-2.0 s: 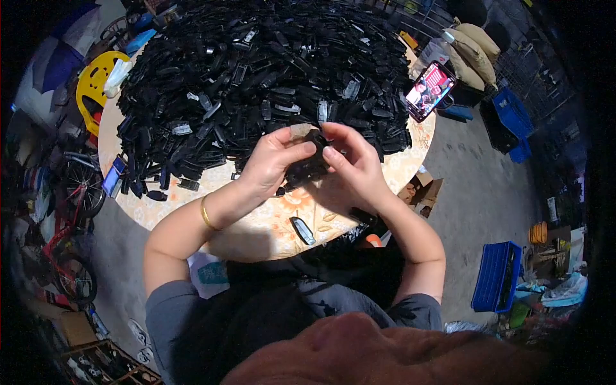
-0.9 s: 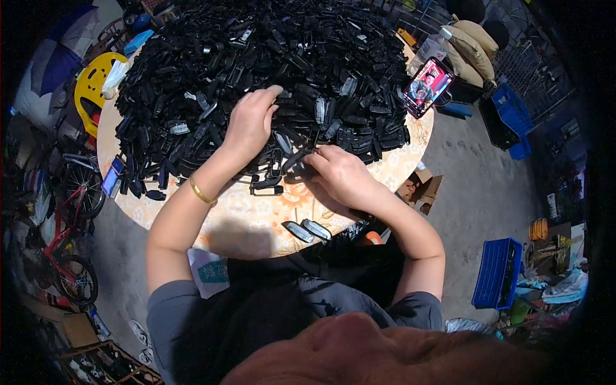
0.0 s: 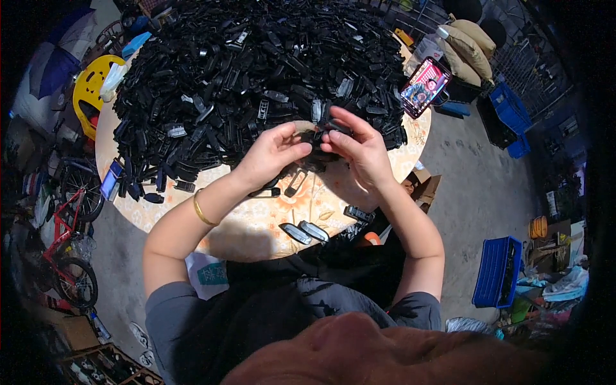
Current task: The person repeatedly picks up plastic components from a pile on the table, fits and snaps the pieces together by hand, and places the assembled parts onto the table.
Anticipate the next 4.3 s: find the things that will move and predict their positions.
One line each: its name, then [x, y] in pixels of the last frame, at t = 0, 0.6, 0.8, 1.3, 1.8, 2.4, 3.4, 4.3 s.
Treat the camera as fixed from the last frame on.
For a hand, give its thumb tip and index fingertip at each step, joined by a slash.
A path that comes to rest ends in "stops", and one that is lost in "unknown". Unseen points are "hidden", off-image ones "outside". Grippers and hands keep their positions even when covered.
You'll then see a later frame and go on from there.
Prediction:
black plastic clip insert: [310, 138] [309, 140] [310, 141] [309, 143] [317, 155] [310, 174] [321, 200] [321, 200]
black plastic clip frame: [334, 129] [318, 140] [316, 143] [313, 146] [317, 155] [310, 174] hidden hidden
left hand: [309, 147]/[316, 129] [307, 143]/[314, 129] [308, 147]/[314, 134] [307, 149]/[314, 138] [307, 152]/[321, 136] [268, 119]/[263, 111] [302, 141]/[311, 128] [305, 149]/[311, 139]
right hand: [332, 133]/[330, 108] [322, 146]/[318, 127] [323, 149]/[319, 133] [319, 156]/[314, 138] [321, 166]/[310, 166] [316, 188]/[320, 170] [327, 138]/[336, 102] [318, 156]/[312, 139]

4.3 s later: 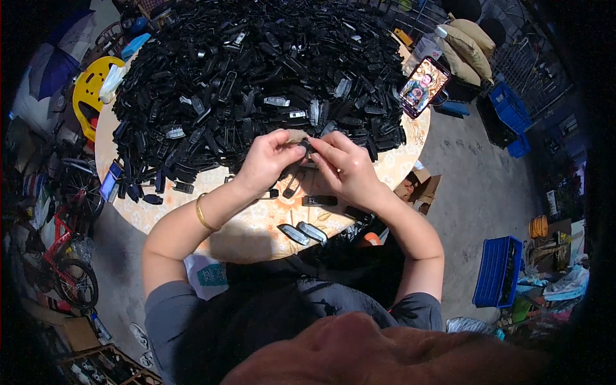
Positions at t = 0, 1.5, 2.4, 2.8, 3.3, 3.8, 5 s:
black plastic clip with shiny face: [306, 147] [315, 219] stops
black plastic clip with shiny face: hidden [275, 113] [306, 136] [306, 143] [304, 140] [314, 164] [332, 212]
left hand: [303, 150]/[309, 140] [276, 122]/[275, 109] [299, 139]/[304, 127] [301, 148]/[306, 137] [297, 137]/[304, 121] [308, 162]/[320, 149] [290, 126]/[298, 101]
right hand: [316, 157]/[310, 140] [320, 167]/[312, 145] [317, 148]/[314, 126] [321, 156]/[314, 137] [311, 156]/[307, 125] [318, 185]/[303, 184] [326, 147]/[318, 130]

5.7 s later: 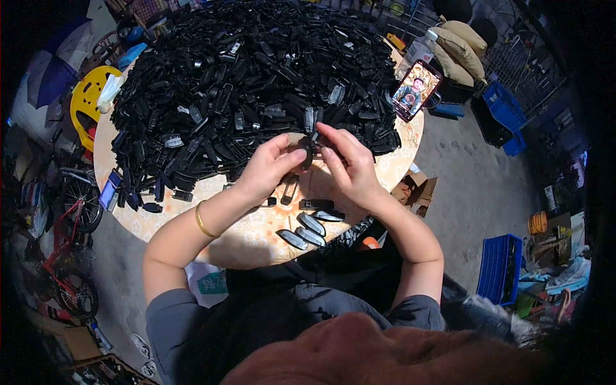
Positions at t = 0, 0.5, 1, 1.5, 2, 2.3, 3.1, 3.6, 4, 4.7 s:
black plastic clip with shiny face: [306, 151] [311, 149] [304, 154] [308, 153] [317, 179] [328, 187] [356, 206] stops
black plastic clip insert: hidden hidden hidden hidden hidden hidden [285, 136] [287, 149] [285, 134] [275, 128]
black plastic clip frame: hidden hidden hidden hidden hidden hidden [311, 145] [318, 151] [273, 231] [298, 279]
left hand: [302, 150]/[310, 140] [304, 154]/[310, 143] [300, 157]/[309, 151] [299, 152]/[307, 138] [298, 147]/[308, 129] [281, 140]/[284, 127] [287, 139]/[291, 123] [295, 154]/[295, 142] [289, 141]/[288, 129] [283, 137]/[277, 119]
right hand: [321, 150]/[320, 128] [324, 152]/[319, 139] [314, 163]/[309, 148] [322, 156]/[311, 142] [321, 191]/[327, 183] [323, 206]/[328, 192] [328, 142]/[317, 130] [321, 154]/[304, 146] [246, 285]/[197, 290] [297, 280]/[254, 300]

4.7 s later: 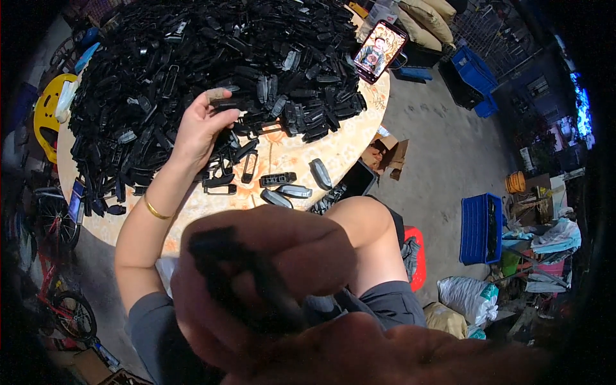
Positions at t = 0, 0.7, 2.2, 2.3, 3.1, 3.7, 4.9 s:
black plastic clip insert: [227, 104] [239, 107] [251, 111] [251, 112] [247, 110] [277, 151] [309, 184]
black plastic clip frame: [245, 279] [287, 108] [258, 113] [258, 113] [251, 112] [278, 151] hidden
left hand: [237, 112]/[230, 94] [242, 106]/[250, 95] [249, 117]/[254, 101] [248, 118]/[254, 104] [247, 117]/[250, 99] [274, 166]/[281, 144] [252, 112]/[258, 95]
right hand: [239, 284]/[204, 307] [291, 101]/[282, 89] [269, 117]/[261, 99] [268, 119]/[260, 100] [263, 117]/[252, 108] [276, 122]/[275, 121] [269, 113]/[263, 93]

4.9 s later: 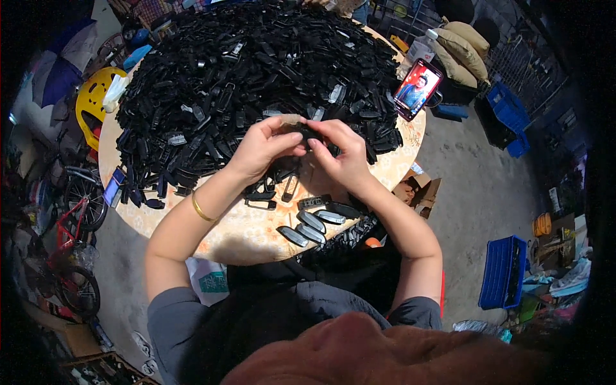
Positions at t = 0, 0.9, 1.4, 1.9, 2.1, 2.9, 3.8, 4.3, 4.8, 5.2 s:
black plastic clip with shiny face: [306, 134] [300, 140] [297, 139] [300, 149] [311, 166] [324, 222] stops
black plastic clip with shiny face: hidden hidden hidden hidden hidden [291, 147] [297, 133] [302, 135] [300, 145] [298, 137]
left hand: [300, 137]/[306, 123] [293, 140]/[300, 130] [294, 138]/[303, 130] [294, 149]/[306, 130] [307, 168]/[316, 144] [294, 151]/[290, 139] [299, 143]/[304, 127] [291, 136]/[299, 124] [294, 146]/[301, 134] [289, 137]/[294, 122]
right hand: [315, 140]/[311, 121] [317, 152]/[308, 129] [306, 156]/[299, 130] [308, 159]/[295, 165] [321, 153]/[311, 165] [309, 191]/[302, 178] [314, 141]/[308, 123] [318, 140]/[312, 120] [314, 157]/[302, 136] [309, 145]/[301, 122]

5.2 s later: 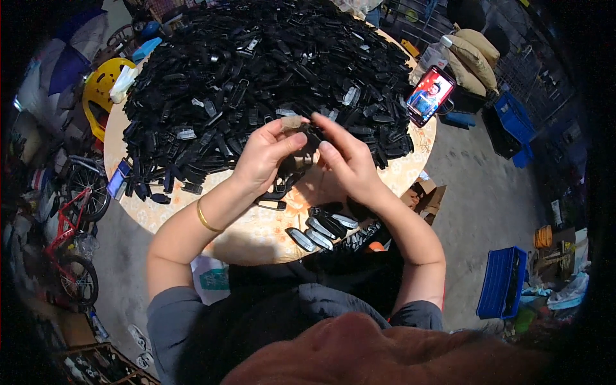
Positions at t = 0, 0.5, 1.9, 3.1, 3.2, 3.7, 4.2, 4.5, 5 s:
black plastic clip with shiny face: [310, 138] [311, 171] [298, 208] stops
black plastic clip with shiny face: hidden hidden [316, 135] [310, 134] [309, 133] [312, 139] [306, 132] [318, 152] [335, 215]
left hand: [300, 137]/[305, 122] [295, 147]/[309, 133] [289, 127]/[296, 116] [305, 137]/[312, 127] [304, 135]/[312, 125] [304, 141]/[309, 132] [304, 135]/[308, 116] [309, 152]/[322, 130] [337, 172]/[347, 162]
right hand: [320, 146]/[313, 122] [317, 187]/[313, 180] [334, 130]/[329, 127] [323, 144]/[320, 122] [324, 145]/[320, 124] [326, 149]/[319, 129] [321, 133]/[315, 120] [326, 158]/[314, 163] [354, 228]/[348, 212]

